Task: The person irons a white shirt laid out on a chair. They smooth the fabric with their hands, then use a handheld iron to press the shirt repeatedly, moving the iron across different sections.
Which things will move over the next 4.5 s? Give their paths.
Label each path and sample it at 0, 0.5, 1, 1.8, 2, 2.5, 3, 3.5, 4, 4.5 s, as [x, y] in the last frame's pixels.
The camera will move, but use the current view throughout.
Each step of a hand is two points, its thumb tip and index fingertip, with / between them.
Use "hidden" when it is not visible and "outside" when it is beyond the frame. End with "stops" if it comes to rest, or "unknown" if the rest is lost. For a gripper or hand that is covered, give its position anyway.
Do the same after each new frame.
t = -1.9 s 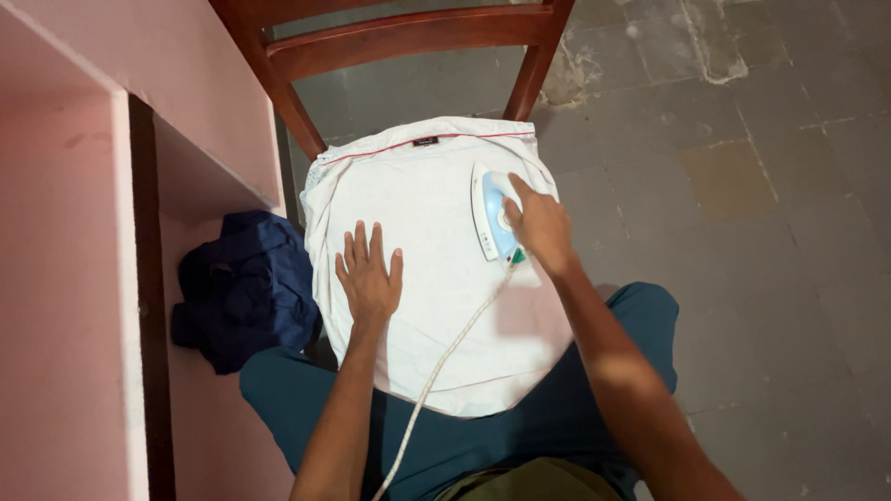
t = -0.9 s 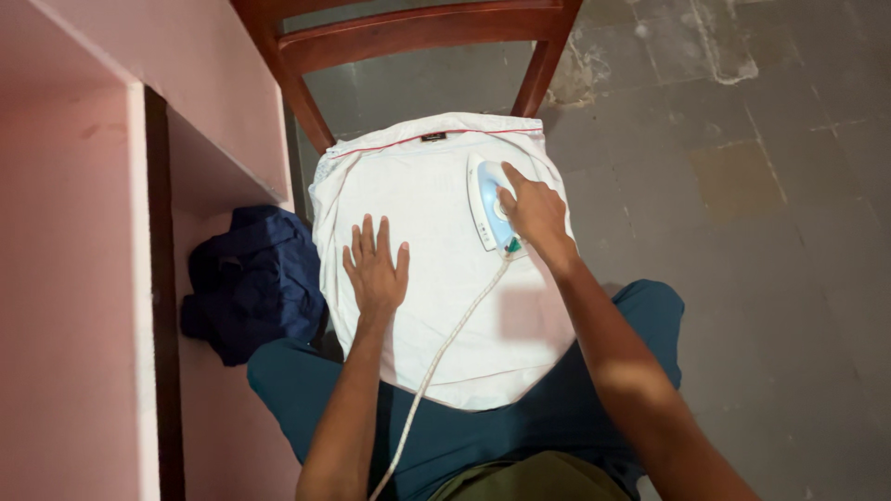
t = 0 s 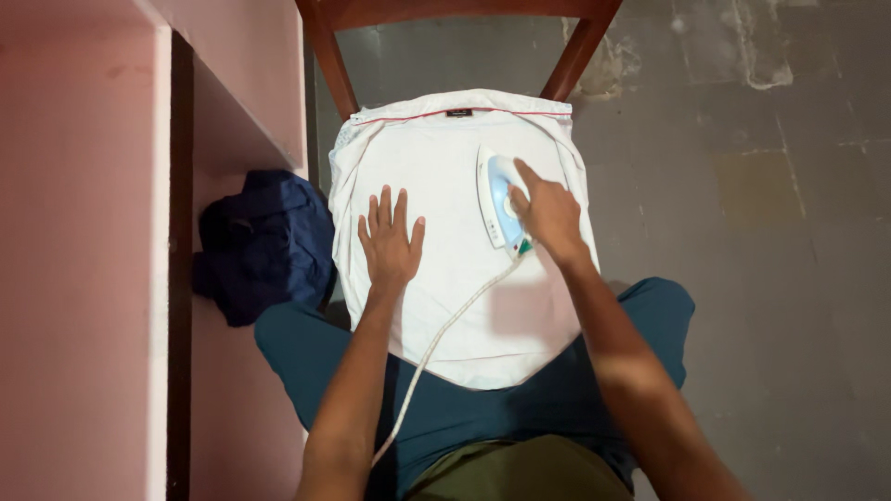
white and blue corded iron: [504, 199] [499, 186] [496, 200] [487, 182] [484, 170] [480, 186] [476, 200] [466, 178] [464, 194] [469, 199]
right hand: [510, 190]/[518, 161] [504, 172]/[512, 144] [503, 190]/[511, 162] [492, 167]/[499, 140] [487, 154]/[494, 126] [485, 172]/[492, 144] [479, 188]/[486, 159] [466, 163]/[474, 136] [465, 178]/[473, 150] [471, 187]/[479, 159]

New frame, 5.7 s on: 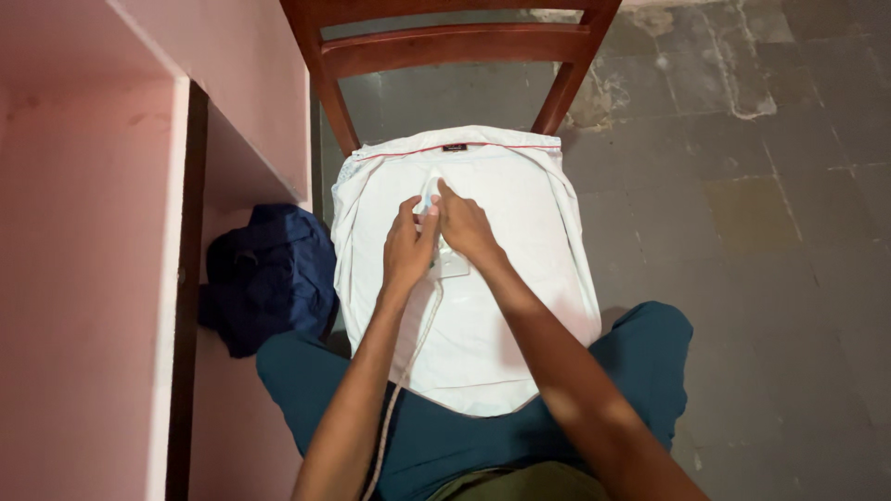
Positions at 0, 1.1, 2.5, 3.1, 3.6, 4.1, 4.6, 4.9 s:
white and blue corded iron: [437, 223] [399, 221] [468, 245] [513, 231] [523, 222] [506, 231] [501, 195] [516, 181]
left hand: [436, 213]/[419, 200] [394, 212]/[377, 178] [466, 246]/[447, 226] [413, 269]/[400, 244] stops
right hand: [436, 201]/[439, 176] [527, 235]/[550, 219] [472, 222]/[482, 224] [523, 224]/[513, 206] [516, 220]/[527, 205] [483, 233]/[516, 217] [478, 195]/[510, 175] [497, 182]/[522, 159]

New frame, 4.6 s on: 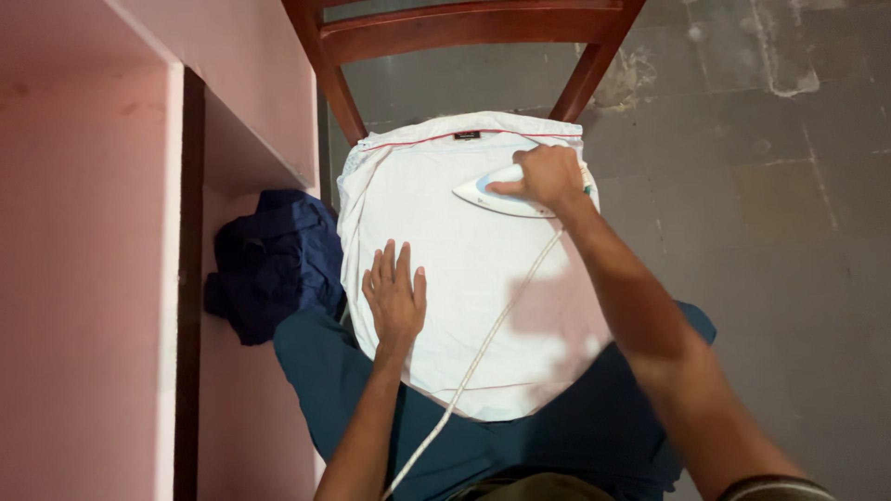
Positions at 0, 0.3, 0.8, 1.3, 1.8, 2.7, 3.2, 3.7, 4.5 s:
white and blue corded iron: [514, 192] [531, 176] [516, 201] [504, 233] [503, 225] [499, 232] [492, 213] [490, 211] [488, 219]
left hand: [421, 272]/[405, 245] [421, 271]/[405, 246] [419, 268]/[403, 243] [411, 269]/[397, 252] [518, 367]/[516, 368] [409, 267]/[381, 244] unknown
right hand: [490, 192]/[524, 171] [510, 178]/[537, 152] [489, 204]/[525, 187] [476, 241]/[508, 219] [475, 231]/[510, 213] [467, 241]/[500, 223] [480, 209]/[497, 187] [473, 211]/[504, 199] [463, 221]/[494, 204]

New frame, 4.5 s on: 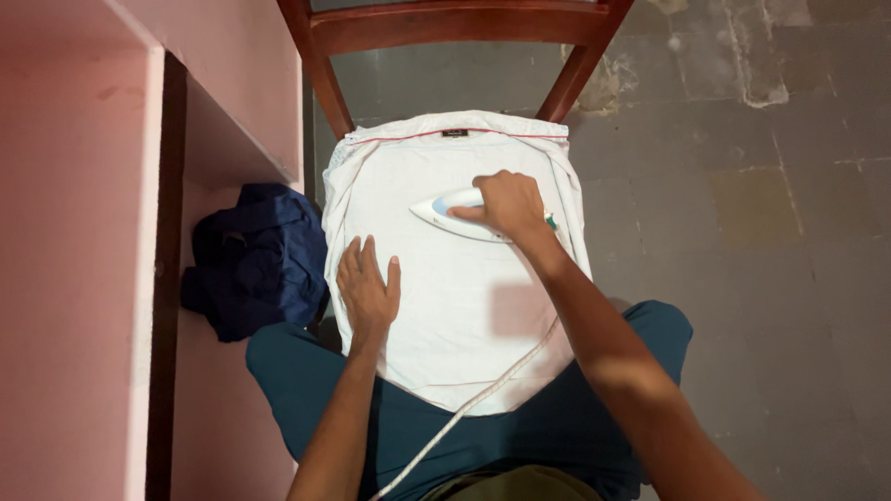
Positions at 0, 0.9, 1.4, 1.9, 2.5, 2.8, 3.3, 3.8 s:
white and blue corded iron: [475, 214] [495, 210] [495, 211] [492, 227] [489, 206] [489, 212] [486, 203] [479, 227]
right hand: [451, 216]/[481, 200] [474, 210]/[501, 188] [472, 211]/[501, 191] [469, 230]/[498, 211] [468, 207]/[494, 182] [465, 212]/[491, 188] [461, 204]/[489, 178] [457, 231]/[484, 207]

